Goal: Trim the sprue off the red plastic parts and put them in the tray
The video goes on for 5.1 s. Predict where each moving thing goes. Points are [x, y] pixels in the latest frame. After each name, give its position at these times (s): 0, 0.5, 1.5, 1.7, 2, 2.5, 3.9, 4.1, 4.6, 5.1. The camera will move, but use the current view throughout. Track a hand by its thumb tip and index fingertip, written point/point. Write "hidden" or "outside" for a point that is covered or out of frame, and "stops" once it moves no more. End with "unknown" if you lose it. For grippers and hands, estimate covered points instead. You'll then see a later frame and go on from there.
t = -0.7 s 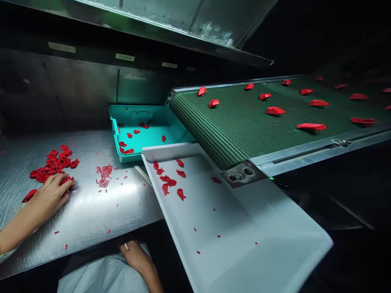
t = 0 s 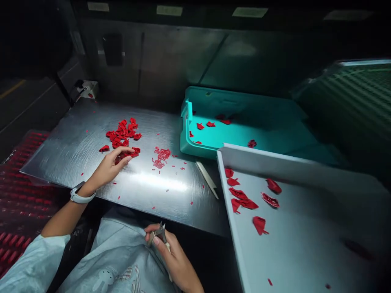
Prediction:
small metal nippers: [161, 236] [159, 229] [154, 232] [154, 233] [154, 232] [164, 226] [164, 228] [163, 225] [161, 212] [169, 213]
red plastic part: [122, 156] [145, 219] [150, 221] [152, 222] [155, 222] [153, 217] [155, 223] [155, 221] [152, 215] [95, 176]
left hand: [134, 157]/[135, 155] [149, 219]/[148, 218] [147, 230]/[146, 224] [150, 228]/[146, 225] [145, 224]/[148, 214] [138, 212]/[147, 210] [152, 221]/[150, 226] [153, 218]/[149, 223] [156, 219]/[149, 216] [100, 174]/[98, 165]
right hand: [154, 233]/[144, 232] [164, 226]/[155, 247] [157, 235]/[165, 255] [157, 236]/[165, 256] [159, 232]/[166, 257] [160, 228]/[150, 221] [159, 225]/[165, 218] [157, 223]/[163, 218] [161, 213]/[157, 227] [166, 212]/[163, 230]

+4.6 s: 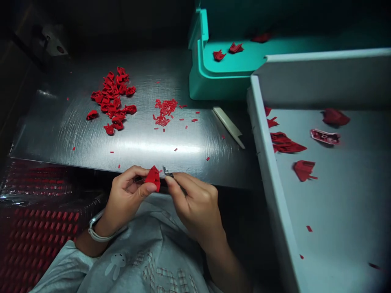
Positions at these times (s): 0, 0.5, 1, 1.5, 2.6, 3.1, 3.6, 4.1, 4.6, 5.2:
small metal nippers: [168, 174] [179, 173] [174, 177] [167, 196] [179, 190] [181, 187] [182, 188] [182, 187] [179, 183] [175, 181]
red plastic part: [153, 178] [84, 149] stops
red plastic part: [109, 129] [109, 129] [124, 155] [154, 183] [164, 189] [169, 187] [168, 186] [168, 185] [166, 180] [159, 180]
left hand: [160, 182]/[154, 181] [93, 148]/[91, 138] [126, 152]/[129, 154] [151, 177]/[154, 185] [161, 183]/[165, 181] [170, 181]/[167, 180] [169, 183]/[165, 182] [168, 180]/[164, 181] [165, 175]/[162, 177] [155, 173]/[154, 176]
right hand: [167, 175]/[166, 191] [175, 173]/[174, 193] [170, 176]/[168, 196] [167, 192]/[164, 217] [175, 191]/[176, 182] [176, 186]/[180, 177] [175, 187]/[183, 178] [175, 186]/[182, 179] [168, 181]/[181, 191] [168, 181]/[170, 174]

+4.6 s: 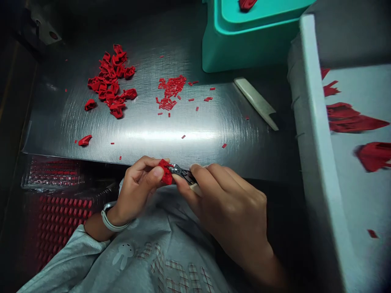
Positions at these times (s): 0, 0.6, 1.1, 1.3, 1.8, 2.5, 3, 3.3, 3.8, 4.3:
small metal nippers: [185, 175] [179, 172] [178, 177] [181, 176] [198, 174] [198, 172] [198, 175] [202, 174] [196, 176] [199, 182]
red plastic part: [165, 173] [156, 173] [154, 176] [132, 166] [71, 144] [67, 143] stops
red plastic part: [117, 112] [117, 112] [117, 112] [117, 112] [117, 112] [122, 119] [125, 125] [127, 126] [135, 135] [178, 179]
left hand: [164, 167]/[163, 168] [151, 165]/[154, 168] [153, 172]/[157, 173] [126, 160]/[129, 159] [68, 137]/[71, 130] [117, 120]/[111, 99] [128, 128]/[131, 122] [126, 131]/[133, 126] [138, 136]/[138, 135] [177, 186]/[184, 171]
right hand: [170, 173]/[187, 183] [169, 173]/[173, 165] [170, 173]/[180, 161] [175, 173]/[181, 163] [187, 170]/[191, 160] [188, 171]/[192, 164] [188, 172]/[191, 165] [189, 173]/[190, 166] [185, 175]/[181, 171] [187, 179]/[190, 161]

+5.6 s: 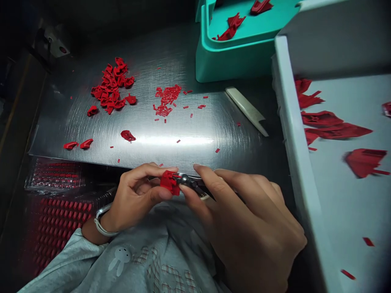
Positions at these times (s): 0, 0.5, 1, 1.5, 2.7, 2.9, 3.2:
small metal nippers: [192, 183] [187, 180] [188, 162] [190, 167] [182, 181] [190, 186] [195, 190]
red plastic part: [170, 182] [166, 175] [81, 132] stops
red plastic part: [128, 136] [128, 136] [128, 136] [115, 134] hidden hidden hidden
left hand: [178, 194]/[175, 174] [173, 180]/[170, 171] [82, 135]/[85, 132] [130, 141]/[135, 140] [176, 180]/[167, 185] [183, 205]/[179, 179] [177, 189]/[172, 174]
right hand: [178, 184]/[191, 172] [172, 177]/[185, 183] [183, 164]/[185, 179] [183, 167]/[184, 184] [176, 183]/[173, 178] [182, 183]/[179, 181] [185, 189]/[189, 179]

